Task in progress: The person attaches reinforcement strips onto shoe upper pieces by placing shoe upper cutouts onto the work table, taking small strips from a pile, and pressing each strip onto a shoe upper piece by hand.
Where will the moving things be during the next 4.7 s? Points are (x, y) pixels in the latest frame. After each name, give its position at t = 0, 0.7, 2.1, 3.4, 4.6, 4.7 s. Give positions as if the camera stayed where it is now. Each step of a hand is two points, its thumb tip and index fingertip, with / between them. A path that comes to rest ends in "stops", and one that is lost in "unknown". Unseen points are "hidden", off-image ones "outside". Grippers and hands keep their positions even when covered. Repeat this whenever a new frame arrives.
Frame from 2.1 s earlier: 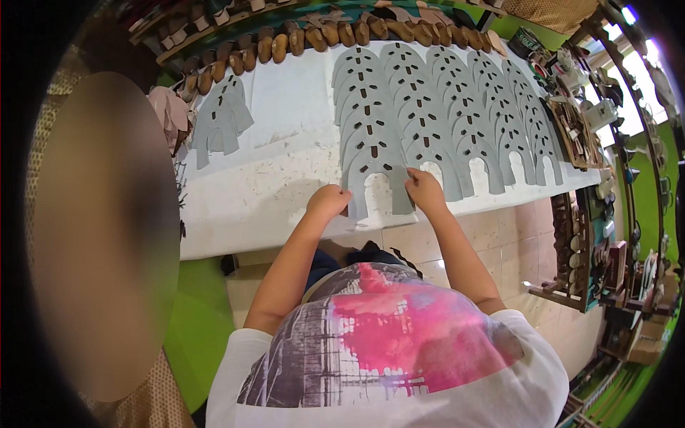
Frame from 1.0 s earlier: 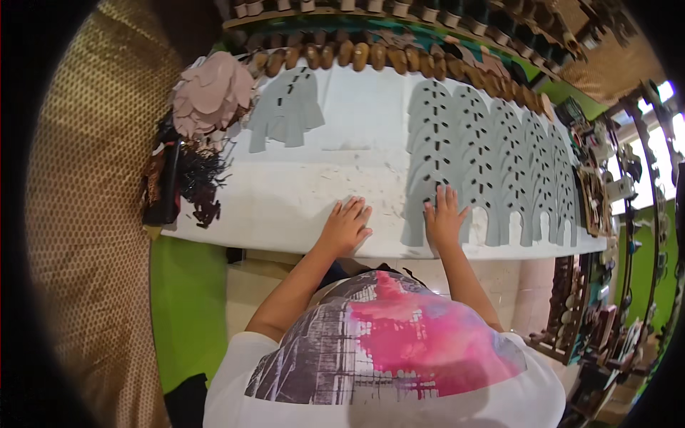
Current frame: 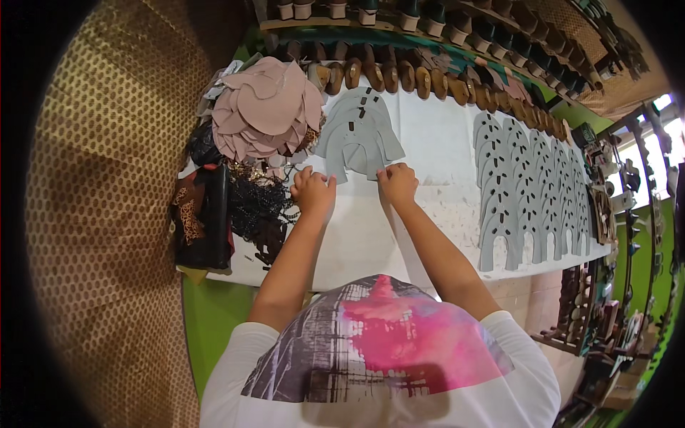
grey U-shaped shoe upper: (352, 138) (370, 209) stops
left hand: (332, 180)/(323, 179) (338, 252)/(326, 241) (359, 245)/(347, 219) (352, 250)/(340, 227) (289, 250)/(281, 244) (288, 253)/(281, 247)
right hand: (379, 173)/(386, 173) (400, 252)/(413, 259) (381, 253)/(389, 229) unknown

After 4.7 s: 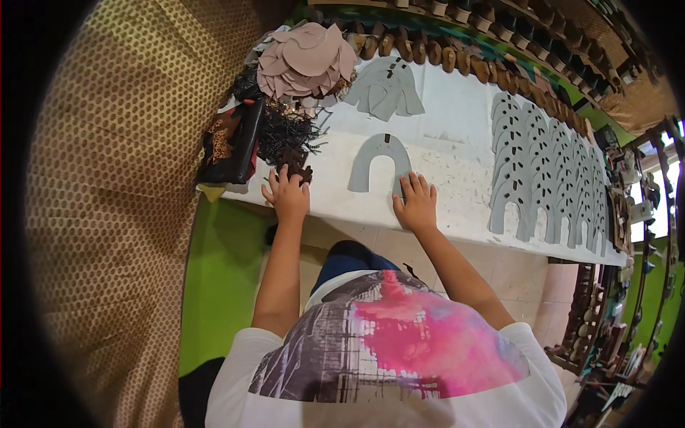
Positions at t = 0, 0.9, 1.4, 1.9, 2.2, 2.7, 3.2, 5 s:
small dark brown reinforcement strip: hidden (351, 190) (374, 195) (388, 182) (397, 181) (393, 170) (396, 158) (395, 156)
left hand: (303, 186)/(298, 180) (347, 186)/(353, 186) (373, 191)/(377, 192) (387, 182)/(388, 186) (394, 187)/(394, 189) (387, 176)/(386, 176) (371, 158)/(368, 141) (392, 159)/(383, 156)

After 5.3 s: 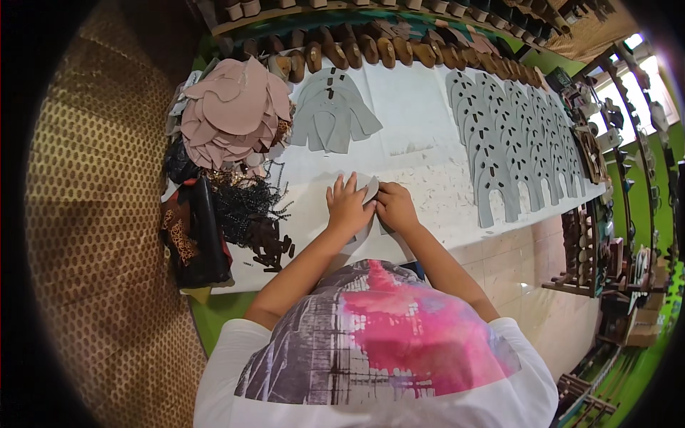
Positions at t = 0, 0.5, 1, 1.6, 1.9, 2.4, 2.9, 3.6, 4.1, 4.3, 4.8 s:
grey U-shaped shoe upper: (369, 192) (373, 196) (371, 192) (367, 191) (365, 191) (364, 185) (358, 186) (354, 188) (354, 188) (358, 188) (370, 200)
left hand: (373, 203)/(365, 191) (367, 193)/(364, 191) (364, 189)/(362, 187) (358, 186)/(355, 185) (356, 184)/(352, 184) (367, 185)/(351, 185) (353, 181)/(340, 182) (338, 191)/(326, 195) (339, 192)/(330, 193) (353, 191)/(347, 190) (354, 185)/(356, 180)

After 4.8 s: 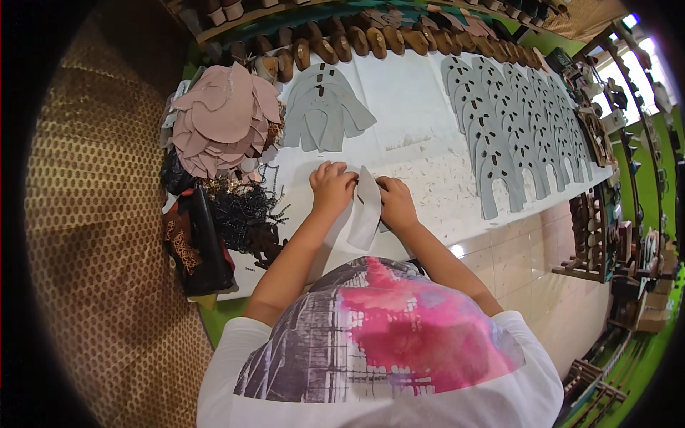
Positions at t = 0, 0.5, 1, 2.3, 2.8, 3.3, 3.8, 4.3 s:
grey U-shaped shoe upper: (367, 198) (366, 195) (367, 194) (351, 187) stops
left hand: (350, 183)/(353, 178) (351, 185)/(350, 185) (361, 170)/(347, 180) (325, 203)/(306, 184) (355, 226)/(335, 197) (363, 229)/(343, 200) (359, 227)/(339, 203) (357, 226)/(338, 202)
right hand: (375, 198)/(374, 188) (374, 199)/(372, 188) (376, 199)/(373, 190) (377, 195)/(371, 180) (376, 196)/(367, 181) (366, 207)/(366, 183) (375, 223)/(376, 194) (364, 207)/(365, 182)

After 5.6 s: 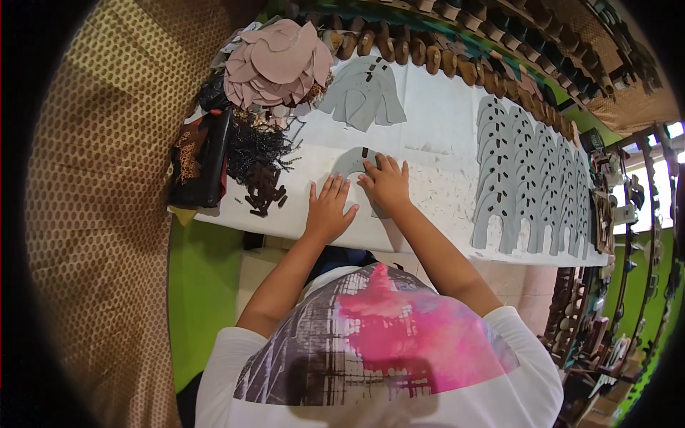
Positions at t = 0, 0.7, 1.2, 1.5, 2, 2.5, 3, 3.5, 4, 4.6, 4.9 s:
small dark brown reinforcement strip: hidden hidden hidden hidden hidden hidden hidden (276, 177) (283, 183) (354, 193) (366, 198)
left hand: (354, 207)/(346, 181) (310, 195)/(306, 187) (280, 197)/(277, 193) (282, 193)/(279, 191) (283, 183)/(281, 174) (282, 181)/(279, 178) (273, 180)/(272, 180) (272, 180)/(270, 179) (278, 175)/(280, 163) (349, 197)/(349, 194) (361, 202)/(360, 200)
right hand: (363, 180)/(368, 161) (381, 204)/(386, 184) unknown

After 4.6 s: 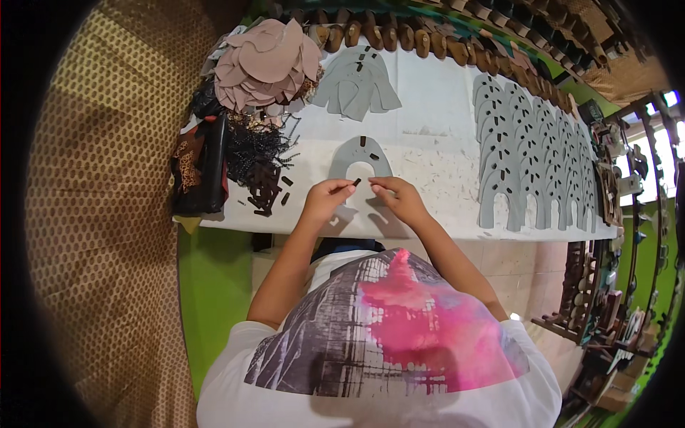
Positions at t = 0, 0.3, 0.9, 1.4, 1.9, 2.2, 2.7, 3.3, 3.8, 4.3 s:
small dark brown reinforcement strip: (356, 183) (368, 187) (373, 164) (387, 163) (391, 162) (393, 158) (385, 155) (376, 164) (347, 158) (348, 157)
left hand: (351, 187)/(351, 184) (364, 191)/(363, 189) (373, 168)/(371, 164) (387, 166)/(389, 166) (389, 155)/(388, 158) (387, 151)/(386, 155) (378, 149)/(380, 151) (371, 161)/(370, 153) (345, 161)/(342, 160) (344, 160)/(339, 159)
right hand: (374, 189)/(372, 182) (372, 183)/(371, 183) (383, 171)/(381, 171) (387, 171)/(387, 175) (391, 164)/(390, 170) (392, 163)/(391, 171) (390, 159)/(386, 163) (384, 162)/(388, 163) (396, 180)/(394, 176) (400, 185)/(396, 181)

